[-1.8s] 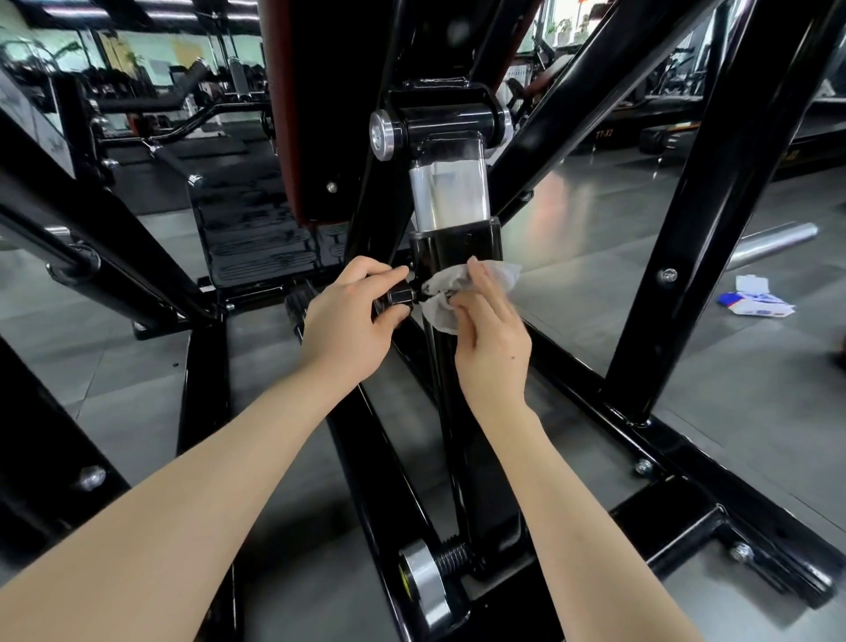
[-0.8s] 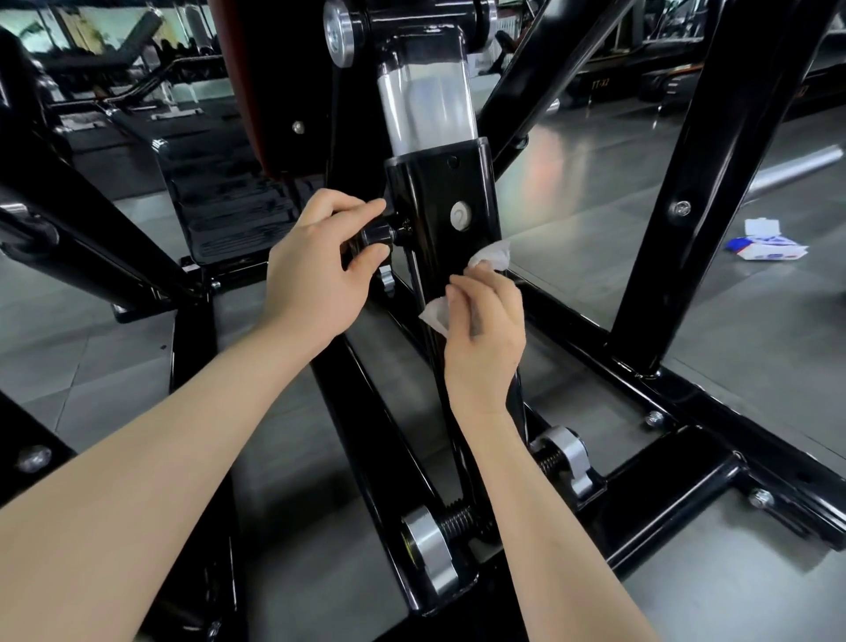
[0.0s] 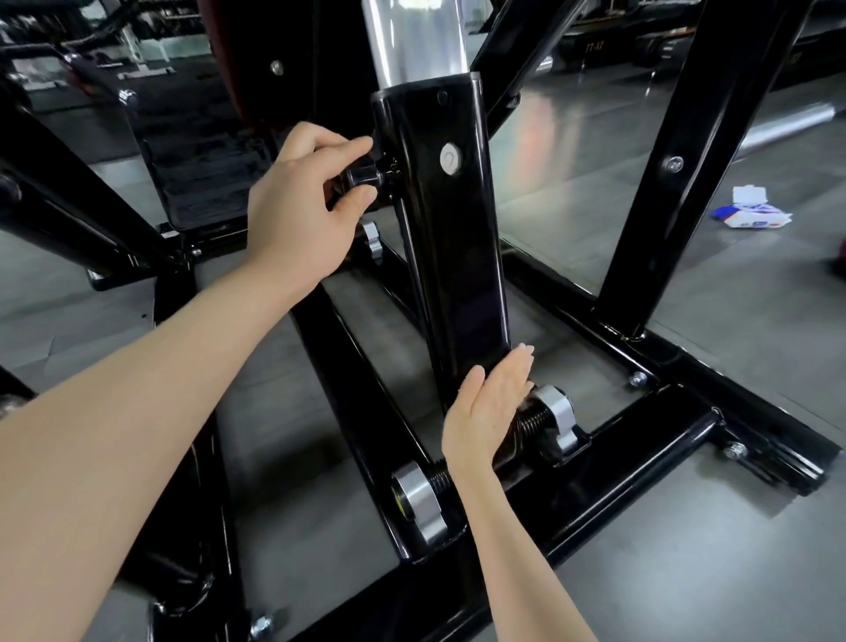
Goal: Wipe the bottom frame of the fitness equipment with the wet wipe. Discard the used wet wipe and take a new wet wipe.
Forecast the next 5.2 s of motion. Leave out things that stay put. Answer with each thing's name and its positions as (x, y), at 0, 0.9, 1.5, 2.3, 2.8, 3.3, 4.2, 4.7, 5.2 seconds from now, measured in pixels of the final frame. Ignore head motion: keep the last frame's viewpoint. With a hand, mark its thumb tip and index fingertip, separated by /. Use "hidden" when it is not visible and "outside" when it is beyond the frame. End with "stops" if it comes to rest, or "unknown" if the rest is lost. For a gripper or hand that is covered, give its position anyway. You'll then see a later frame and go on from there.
crumpled grayish-white wet wipe: (526, 352) (512, 388) (516, 436) (411, 583) (404, 569) (321, 600) outside outside outside
left hand: (368, 185)/(366, 134) (370, 203)/(365, 137) (353, 438)/(370, 406) (292, 562)/(309, 532) outside outside outside outside unknown
right hand: (476, 363)/(520, 341) (464, 390)/(515, 372) (472, 463)/(518, 430) outside/(402, 610) outside/(381, 617) outside/(268, 641) outside outside unknown

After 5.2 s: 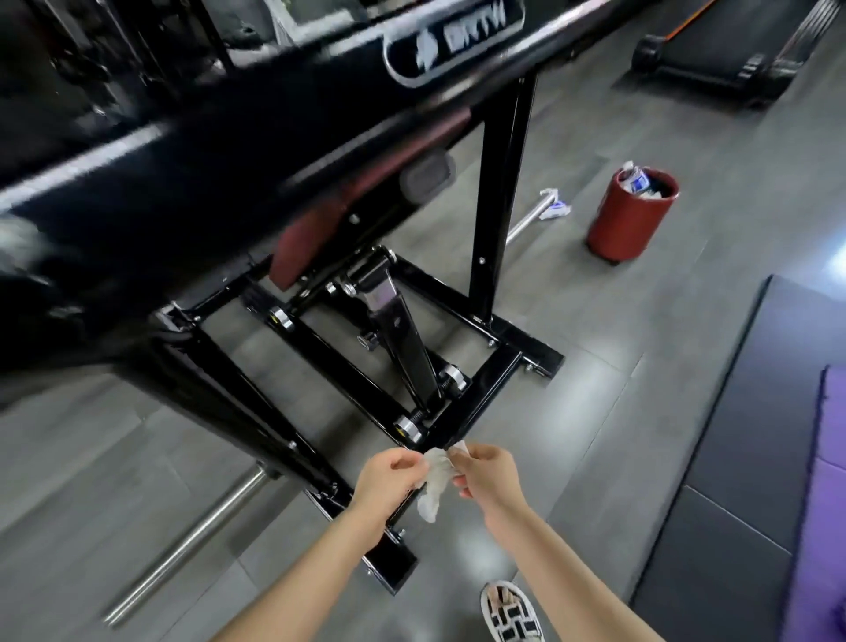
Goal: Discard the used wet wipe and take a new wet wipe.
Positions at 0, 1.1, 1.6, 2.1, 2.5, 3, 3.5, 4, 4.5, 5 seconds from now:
crumpled grayish-white wet wipe: (436, 478) (643, 359) (666, 211) (661, 142) (659, 174) (641, 205) (641, 205) hidden hidden hidden
left hand: (428, 460)/(431, 462) (710, 276)/(712, 270) (728, 114)/(733, 106) (711, 53)/(719, 40) (684, 95)/(678, 96) (635, 124)/(636, 117) (608, 127)/(606, 129) (577, 156)/(573, 160) (558, 197)/(548, 200) (543, 208)/(544, 208)
right hand: (452, 451)/(447, 461) (779, 273)/(766, 265) (773, 100)/(783, 91) (742, 27)/(746, 26) (712, 87)/(710, 78) (670, 125)/(665, 129) (630, 104)/(631, 107) (586, 140)/(595, 131) (558, 187)/(558, 191) (553, 202)/(549, 206)

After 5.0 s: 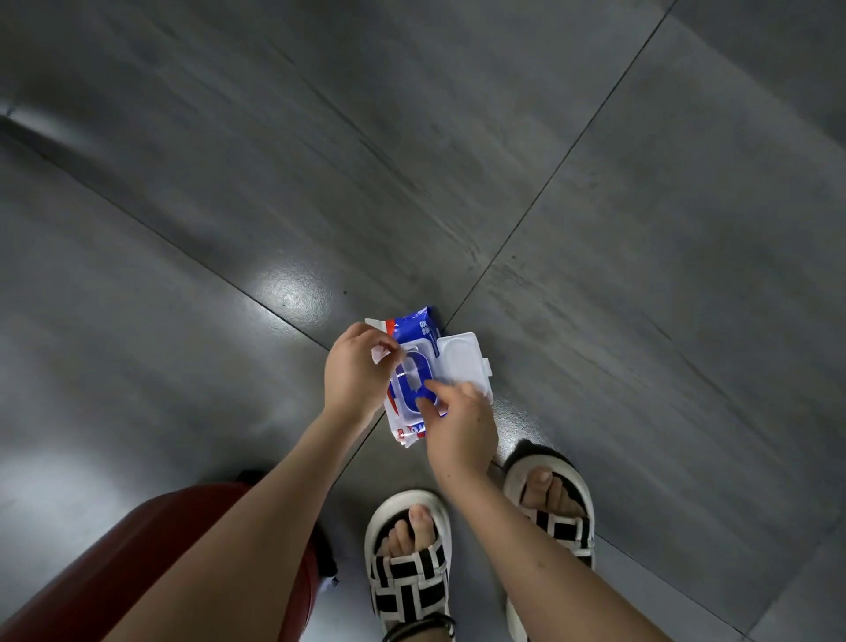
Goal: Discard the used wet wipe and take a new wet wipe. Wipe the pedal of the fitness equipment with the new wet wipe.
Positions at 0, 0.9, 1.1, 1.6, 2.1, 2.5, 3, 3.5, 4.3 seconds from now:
clean white wet wipe: hidden hidden (415, 363) (459, 376) (630, 441) hidden hidden hidden hidden
blue and white wet wipe pack: (412, 376) (415, 367) (418, 370) (437, 358) (448, 370) (454, 368) (454, 368) (454, 368) hidden
left hand: (398, 352)/(398, 354) (391, 339)/(385, 343) (391, 339)/(386, 341) (399, 351)/(396, 351) (459, 460)/(500, 346) unknown
right hand: (427, 391)/(429, 375) (422, 375)/(420, 377) (432, 372)/(426, 378) (491, 393)/(480, 391) (710, 387)/(727, 420) unknown

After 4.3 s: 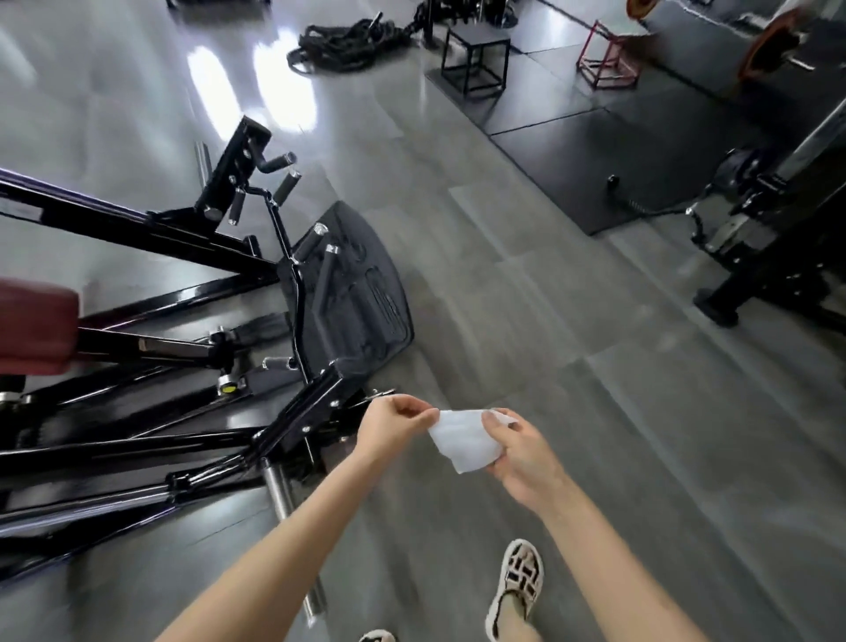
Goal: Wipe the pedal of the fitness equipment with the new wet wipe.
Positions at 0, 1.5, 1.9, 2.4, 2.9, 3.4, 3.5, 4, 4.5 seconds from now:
clean white wet wipe: (467, 438) (369, 249) (371, 265) (385, 286) (390, 290) (392, 293) (392, 292) (388, 295) (380, 284)
left hand: (434, 420)/(432, 423) (378, 312)/(376, 305) (387, 325)/(384, 320) (402, 333)/(396, 331) (406, 329)/(396, 333) (406, 327)/(396, 332) (406, 327)/(397, 331) (408, 328)/(397, 332) (409, 336)/(398, 342)
right hand: (477, 421)/(468, 425) (375, 246)/(372, 248) (379, 265)/(374, 268) (402, 275)/(395, 286) (395, 289)/(388, 295) (398, 294)/(394, 295) (397, 294)/(395, 294) (399, 294)/(390, 301) (392, 282)/(388, 289)

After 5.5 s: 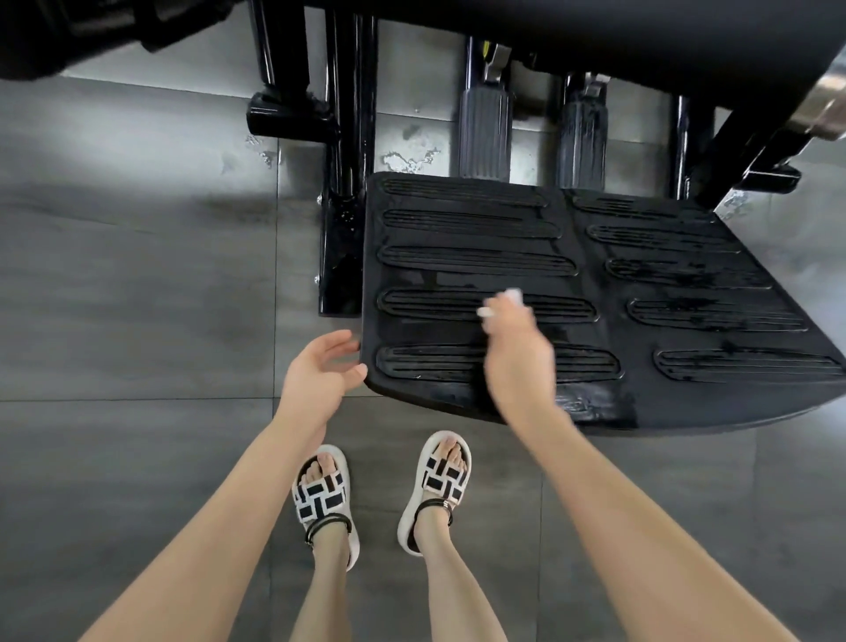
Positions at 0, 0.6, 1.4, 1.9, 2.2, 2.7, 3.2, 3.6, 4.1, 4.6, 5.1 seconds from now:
clean white wet wipe: (502, 303) (438, 338) (473, 368) (451, 380) (440, 387) (404, 344) (420, 339) (396, 342) (381, 322) (369, 321) (362, 350)
left hand: (363, 368)/(352, 332) (349, 371)/(345, 337) (345, 392)/(360, 348) (367, 380)/(363, 352) (368, 380)/(360, 350) (369, 376)/(358, 348) (367, 375)/(357, 342) (367, 375)/(357, 340) (368, 378)/(360, 345) (369, 379)/(367, 347) (352, 409)/(366, 352)
right hand: (488, 328)/(472, 310) (444, 370)/(414, 348) (488, 447)/(463, 404) (443, 375)/(440, 352) (443, 383)/(435, 386) (397, 346)/(402, 345) (419, 333)/(425, 353) (400, 344)/(390, 338) (381, 317)/(374, 318) (375, 317)/(368, 319) (369, 343)/(362, 345)

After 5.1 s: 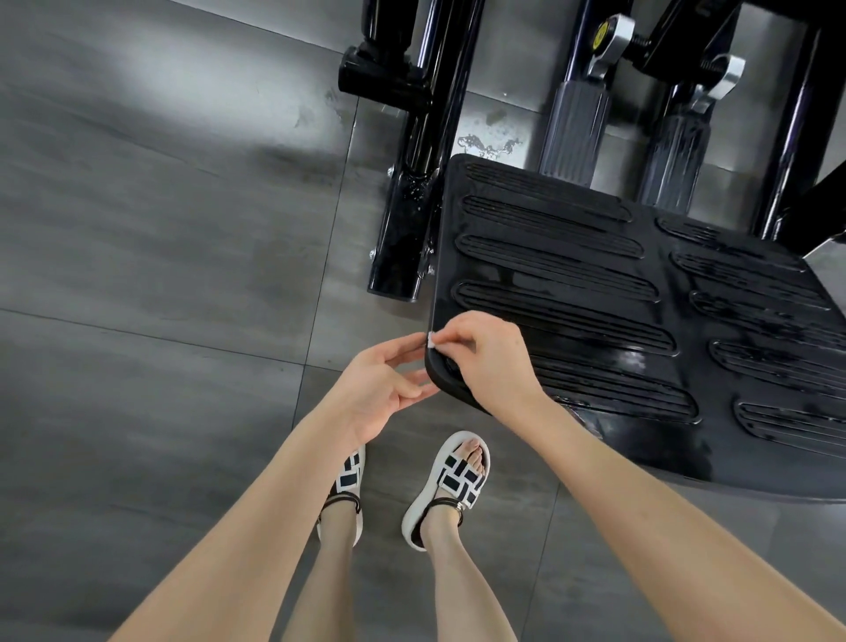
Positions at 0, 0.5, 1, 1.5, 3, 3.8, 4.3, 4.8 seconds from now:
clean white wet wipe: (432, 340) (502, 394) (658, 423) (744, 454) outside outside (826, 461) (780, 460)
left hand: (412, 401)/(433, 344) (425, 367)/(441, 338) (501, 397)/(515, 376) (561, 437)/(588, 418) (710, 462)/(704, 427) (715, 454)/(713, 425) (728, 453)/(725, 421) (720, 448)/(729, 407)
right hand: (442, 335)/(433, 336) (505, 401)/(493, 402) (652, 450)/(637, 434) (732, 480)/(716, 456) outside outside (843, 480)/(818, 462) (784, 506)/(770, 469)

